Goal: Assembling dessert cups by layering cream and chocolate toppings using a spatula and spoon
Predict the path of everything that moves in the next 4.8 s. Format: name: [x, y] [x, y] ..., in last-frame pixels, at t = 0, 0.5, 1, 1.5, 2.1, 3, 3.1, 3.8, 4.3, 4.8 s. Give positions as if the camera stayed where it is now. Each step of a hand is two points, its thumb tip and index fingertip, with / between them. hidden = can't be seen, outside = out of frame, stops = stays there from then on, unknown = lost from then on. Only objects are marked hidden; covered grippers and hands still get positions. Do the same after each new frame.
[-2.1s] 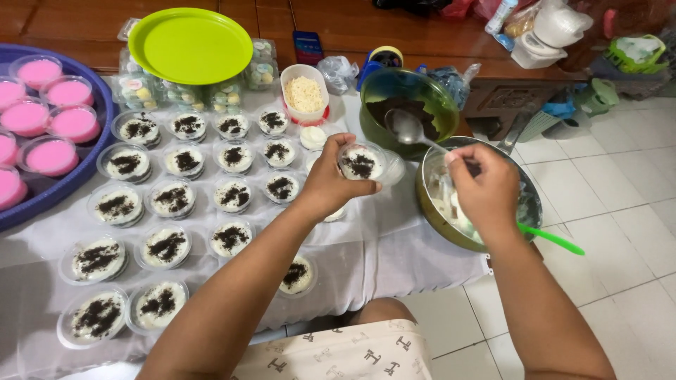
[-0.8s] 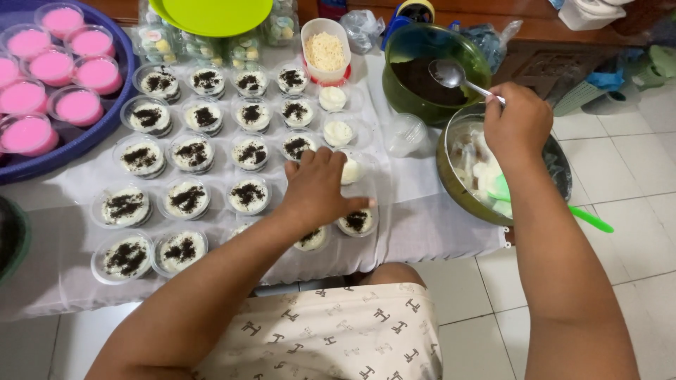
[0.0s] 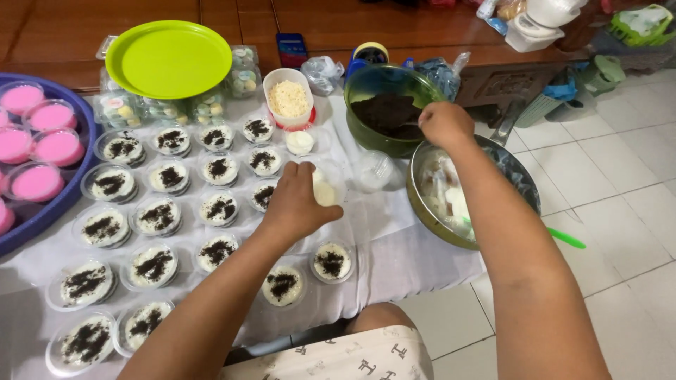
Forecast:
clear plastic dessert cup: [325, 189] [353, 150] [356, 134] [338, 133] [356, 134] [368, 149] [366, 152] [335, 212] [289, 246] [271, 252]
metal spoon: [412, 123] [424, 121] [419, 123] [417, 122] [427, 121] [394, 137] [391, 142] [372, 198] [339, 227] [335, 228]
left hand: [343, 212]/[312, 172] [363, 167]/[338, 128] [368, 148]/[342, 119] [352, 145]/[325, 115] [367, 147]/[340, 116] [379, 168]/[361, 125] [375, 173]/[358, 129] [353, 233]/[343, 170] [330, 250]/[305, 196] [318, 243]/[292, 191]
right hand: [425, 123]/[420, 124] [440, 129]/[436, 128] [436, 126]/[433, 126] [428, 125]/[428, 126] [446, 130]/[443, 129] [424, 143]/[421, 142] [421, 146]/[416, 146] [406, 203]/[404, 198] [374, 231]/[372, 227] [371, 233]/[367, 230]

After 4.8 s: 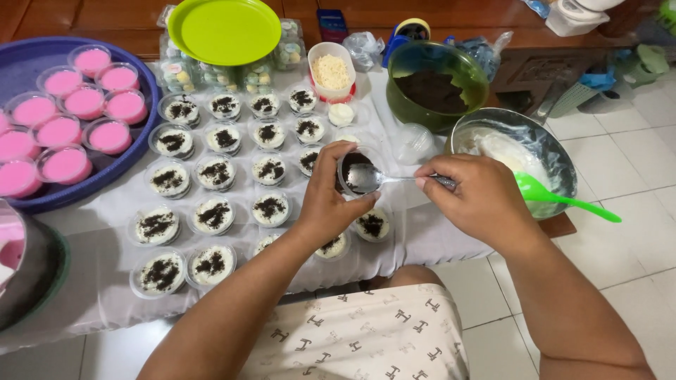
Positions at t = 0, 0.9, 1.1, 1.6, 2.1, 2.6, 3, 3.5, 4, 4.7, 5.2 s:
clear plastic dessert cup: [359, 173] [352, 171] [352, 167] [353, 167] [354, 171] [354, 183] [359, 181] [357, 179] [350, 172] [335, 161] [331, 161]
metal spoon: [391, 178] [385, 176] [385, 175] [386, 171] [390, 170] [410, 163] [413, 163] [474, 93] hidden hidden hidden
left hand: [373, 192]/[353, 143] [369, 197]/[332, 132] [364, 190]/[344, 139] [362, 193]/[337, 131] [366, 196]/[338, 132] [353, 185]/[358, 161] [365, 204]/[363, 163] [372, 206]/[359, 158] [368, 198]/[351, 149] [358, 180]/[328, 141] [356, 177]/[325, 140]
right hand: [426, 183]/[422, 181] [421, 180]/[416, 180] [421, 181]/[417, 181] [423, 179]/[419, 178] [427, 179]/[427, 179] [452, 174]/[450, 167] [454, 174]/[452, 167] [503, 104]/[497, 105] [437, 102]/[447, 84] [436, 178]/[422, 148] [434, 180]/[419, 148]

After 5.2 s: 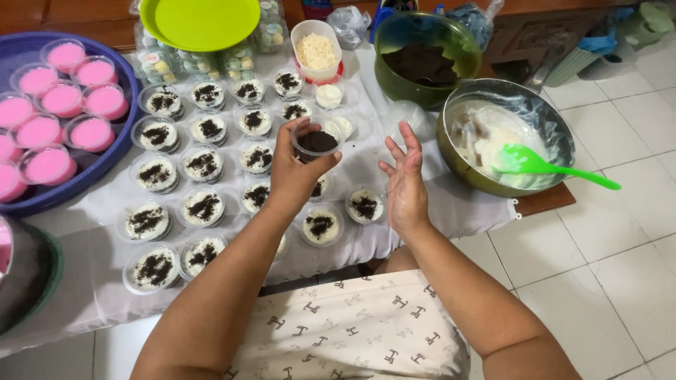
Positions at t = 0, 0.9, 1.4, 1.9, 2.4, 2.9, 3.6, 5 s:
clear plastic dessert cup: [316, 141] [315, 139] [318, 140] [323, 141] [325, 143] [331, 147] [338, 156] [343, 157]
green plastic spatula: [552, 169] [552, 169] [552, 169] [552, 169] [552, 169] [546, 157] [536, 153] [535, 121]
left hand: [341, 155]/[308, 120] [341, 154]/[308, 119] [344, 154]/[309, 119] [346, 157]/[314, 119] [348, 159]/[317, 121] [354, 166]/[324, 126] [352, 180]/[333, 136] [365, 181]/[336, 135]
right hand: [421, 154]/[406, 122] [419, 154]/[401, 126] [406, 141]/[404, 102] [376, 172]/[380, 138] [429, 211]/[420, 182] [564, 155]/[562, 159] [556, 151]/[555, 152] [546, 118]/[549, 121]

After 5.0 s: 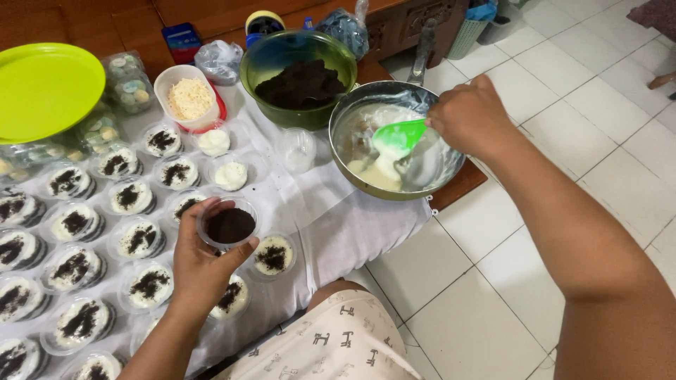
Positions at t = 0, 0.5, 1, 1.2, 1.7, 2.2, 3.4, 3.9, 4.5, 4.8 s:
clear plastic dessert cup: [228, 224] [232, 227] [303, 190] [347, 166] [378, 153] [378, 155] [380, 162] stops
green plastic spatula: [420, 128] [404, 157] [451, 133] [456, 130] [447, 122] [441, 128] [444, 141] [444, 144] [445, 146] [446, 149]
left hand: [260, 243]/[215, 201] [265, 246]/[220, 204] [330, 213]/[298, 166] [368, 191]/[338, 145] [399, 171]/[369, 131] [396, 172]/[367, 139] [389, 189]/[368, 137] [386, 192]/[370, 148] [387, 191]/[368, 146] [383, 188]/[371, 150]
right hand: [431, 121]/[436, 122] [410, 153]/[409, 155] [462, 130]/[458, 135] [469, 128]/[465, 131] [455, 121]/[450, 117] [449, 124]/[448, 120] [451, 137]/[460, 135] [451, 142]/[461, 136] [450, 146]/[463, 139] [451, 147]/[464, 143]

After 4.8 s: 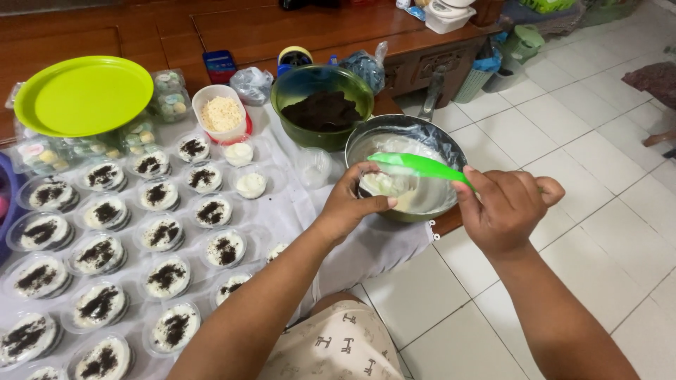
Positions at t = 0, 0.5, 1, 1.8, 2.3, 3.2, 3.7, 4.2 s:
clear plastic dessert cup: [386, 184] [386, 185] [391, 194] [395, 197] [372, 195] [226, 215] [245, 232] [244, 228]
green plastic spatula: [449, 173] [449, 175] [449, 178] [457, 179] [455, 173] [440, 204] stops
left hand: [389, 204]/[380, 170] [390, 206]/[382, 173] [395, 223]/[384, 171] [405, 227]/[388, 172] [393, 225]/[366, 169] [250, 230]/[223, 196] [264, 258]/[251, 206] [264, 253]/[244, 206]
right hand: [453, 172]/[465, 169] [454, 175]/[466, 171] [454, 177]/[464, 173] [459, 182]/[467, 177] [468, 178]/[473, 176] [306, 287]/[302, 241] [320, 275]/[315, 225] [335, 262]/[311, 220]

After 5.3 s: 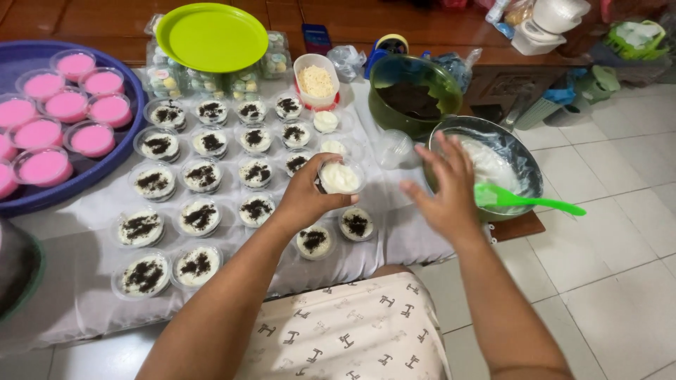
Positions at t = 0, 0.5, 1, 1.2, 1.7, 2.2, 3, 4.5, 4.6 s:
clear plastic dessert cup: [340, 177] [340, 178] [342, 175] [340, 175] [341, 174] [326, 164] stops
metal spoon: hidden hidden [409, 101] [418, 94] [429, 92] [372, 132] [366, 151] [372, 144] [389, 121]
left hand: [356, 201]/[340, 162] [356, 203]/[340, 162] [359, 201]/[342, 160] [358, 199]/[341, 159] [360, 199]/[342, 160] [349, 182]/[323, 146] stops
right hand: [400, 185]/[417, 149] [435, 114]/[443, 118] [424, 96]/[425, 99] [436, 95]/[436, 100] [447, 100]/[448, 102] [399, 142]/[398, 138] [393, 154]/[395, 152] [398, 156]/[399, 154] [412, 137]/[415, 132]

